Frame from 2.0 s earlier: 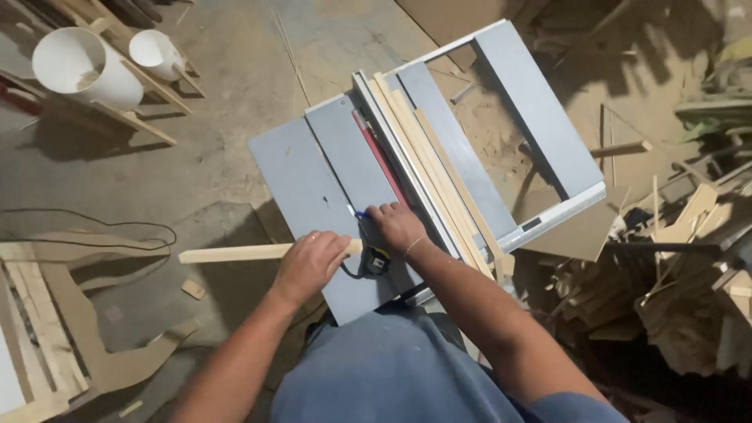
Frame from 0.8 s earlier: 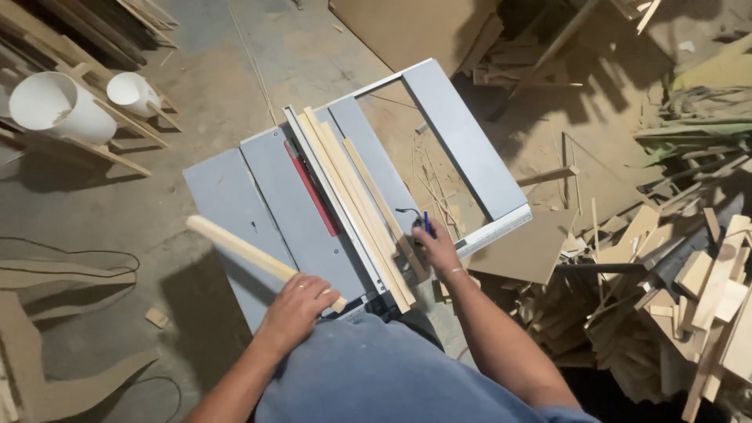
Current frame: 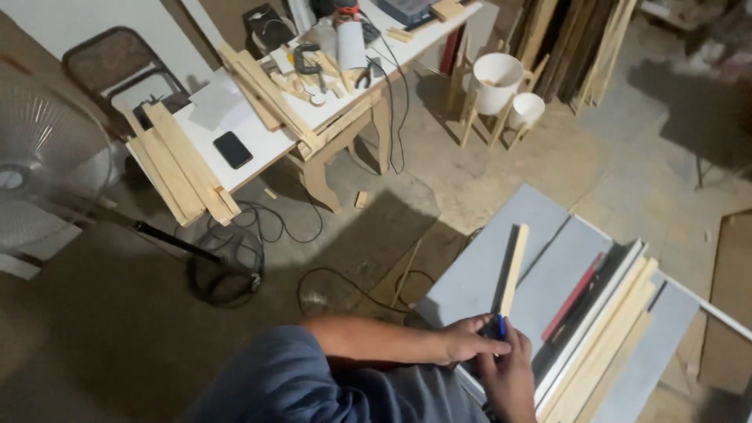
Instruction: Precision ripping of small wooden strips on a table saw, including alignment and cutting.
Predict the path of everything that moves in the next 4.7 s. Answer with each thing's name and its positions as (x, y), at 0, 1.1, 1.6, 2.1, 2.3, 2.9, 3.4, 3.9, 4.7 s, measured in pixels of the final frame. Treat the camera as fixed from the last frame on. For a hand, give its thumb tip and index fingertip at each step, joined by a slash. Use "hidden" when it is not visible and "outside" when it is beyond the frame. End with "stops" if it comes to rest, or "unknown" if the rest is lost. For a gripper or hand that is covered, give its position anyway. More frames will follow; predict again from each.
light wooden strip: (512, 277) (500, 278) (501, 285) (502, 287) (503, 291) (497, 380) (516, 393) (519, 388) (539, 358)
black and yellow tape measure: (491, 331) (244, 132) hidden hidden hidden hidden hidden hidden hidden
blue pen: (502, 327) (238, 95) hidden hidden hidden (341, 174) hidden hidden hidden
left hand: (507, 344)/(506, 329) (249, 125)/(243, 136) (258, 126)/(246, 126) unknown
right hand: (483, 349)/(506, 320) (439, 304)/(448, 301) (465, 338)/(478, 339) (482, 376)/(493, 376) (475, 365)/(498, 365) outside outside outside outside

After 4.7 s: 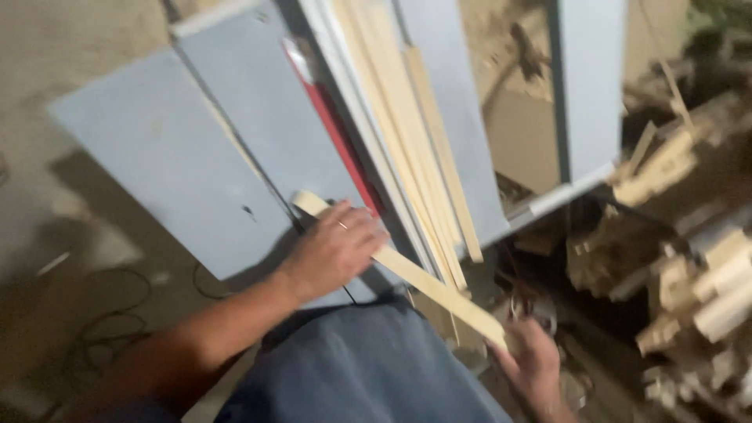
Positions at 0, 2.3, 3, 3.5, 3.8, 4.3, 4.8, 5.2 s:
light wooden strip: (405, 269) (395, 242) (412, 253) (406, 251) (403, 250) (404, 249) (403, 264) (413, 319)
left hand: (376, 249)/(384, 235) (395, 237)/(384, 239) (376, 216)/(371, 199) (373, 215)/(368, 199) (371, 208)/(366, 199) (374, 202)/(369, 202) (389, 214)/(371, 204) (399, 337)/(403, 322)

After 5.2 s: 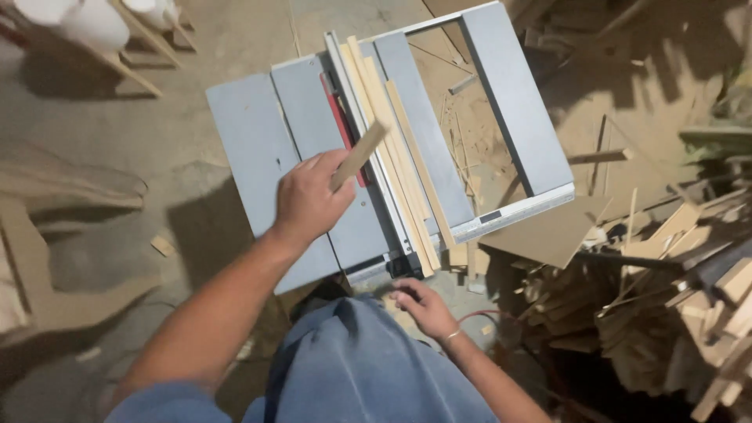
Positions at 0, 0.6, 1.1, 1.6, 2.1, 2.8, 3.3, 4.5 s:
light wooden strip: (356, 160) (283, 93) (303, 74) (308, 147) (344, 219) (308, 249) (298, 236) (324, 245)
left hand: (347, 179)/(349, 160) (309, 123)/(316, 121) (317, 109)/(335, 107) (334, 162)/(340, 156) (327, 169)/(304, 170) (296, 202)/(264, 179) (287, 193)/(258, 166) (312, 204)/(297, 181)
right hand: (399, 295)/(394, 285) (379, 253)/(381, 244) (389, 264)/(388, 260) (394, 295)/(396, 285) (392, 322)/(399, 290) (335, 291)/(346, 292) (305, 283)/(311, 283) (364, 315)/(355, 316)

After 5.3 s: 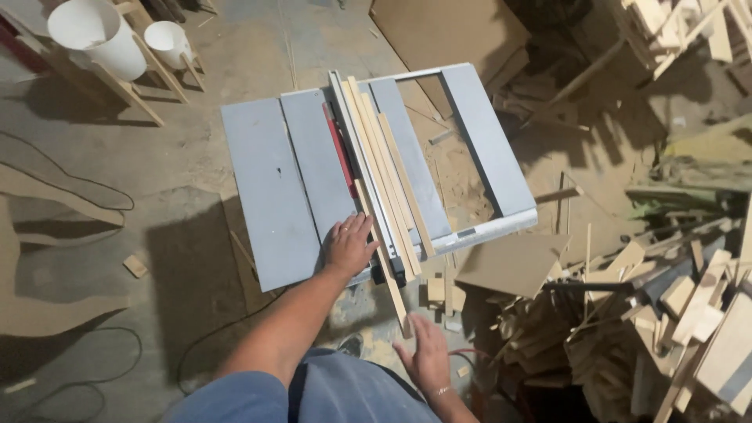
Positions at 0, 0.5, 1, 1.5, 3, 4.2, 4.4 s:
light wooden strip: (383, 256) (370, 230) (367, 222) (366, 217) (360, 200) (350, 175) (351, 174)
left hand: (378, 241)/(370, 215) (376, 236)/(367, 206) (374, 231)/(363, 198) (372, 225)/(362, 193) (375, 231)/(362, 195) (365, 206)/(354, 176) (367, 207)/(357, 180)
right hand: (396, 342)/(410, 314) (397, 320)/(386, 292) (392, 314)/(380, 283) (394, 313)/(380, 278) (384, 283)/(371, 252) (375, 253)/(364, 235) (374, 249)/(363, 232)

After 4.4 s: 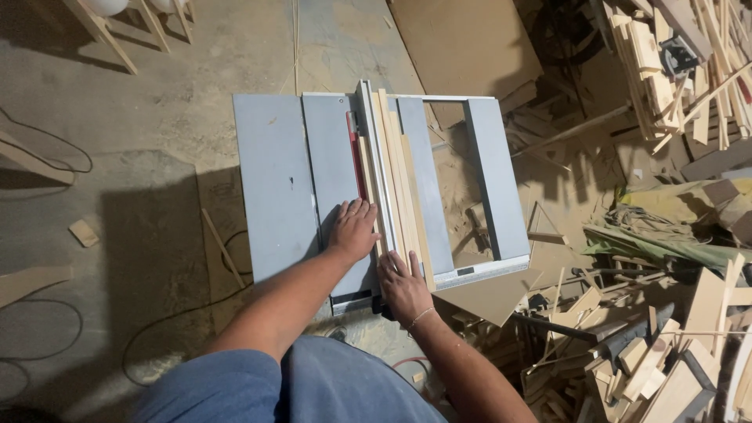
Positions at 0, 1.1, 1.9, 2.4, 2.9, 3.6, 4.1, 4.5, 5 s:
light wooden strip: (371, 201) (375, 210) (375, 225) (369, 192) (367, 183) (362, 164) (359, 149) (356, 137) (357, 131)
left hand: (381, 237)/(374, 206) (386, 258)/(380, 227) (385, 274)/(380, 240) (379, 240)/(374, 208) (377, 231)/(372, 199) (373, 213)/(368, 183) (371, 200)/(365, 169) (369, 191)/(364, 160) (369, 185)/(363, 154)
right hand: (386, 286)/(377, 265) (385, 299)/(378, 275) (388, 320)/(380, 287) (384, 277)/(374, 256) (382, 269)/(372, 246) (379, 252)/(369, 229) (375, 238)/(366, 213) (373, 230)/(366, 209) (371, 227)/(363, 200)

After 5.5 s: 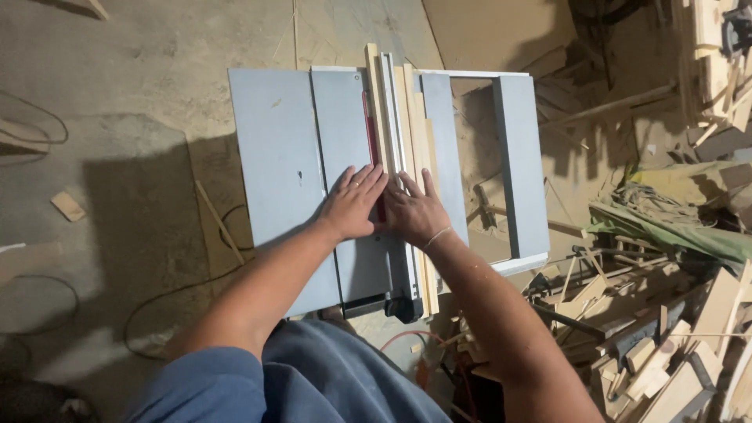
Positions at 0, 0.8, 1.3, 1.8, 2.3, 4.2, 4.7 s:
light wooden strip: (380, 113) (387, 143) (382, 141) (383, 139) (381, 128) (378, 80) hidden
left hand: (371, 223)/(387, 178) (398, 239)/(389, 180) (396, 231)/(387, 176) (387, 207)/(386, 174) (379, 188)/(386, 162) (372, 142)/(383, 116) (369, 122)/(376, 91)
right hand: (385, 220)/(380, 193) (389, 130)/(390, 114) (368, 66)/(379, 67) (384, 80)/(387, 74) (370, 57)/(379, 61) unknown

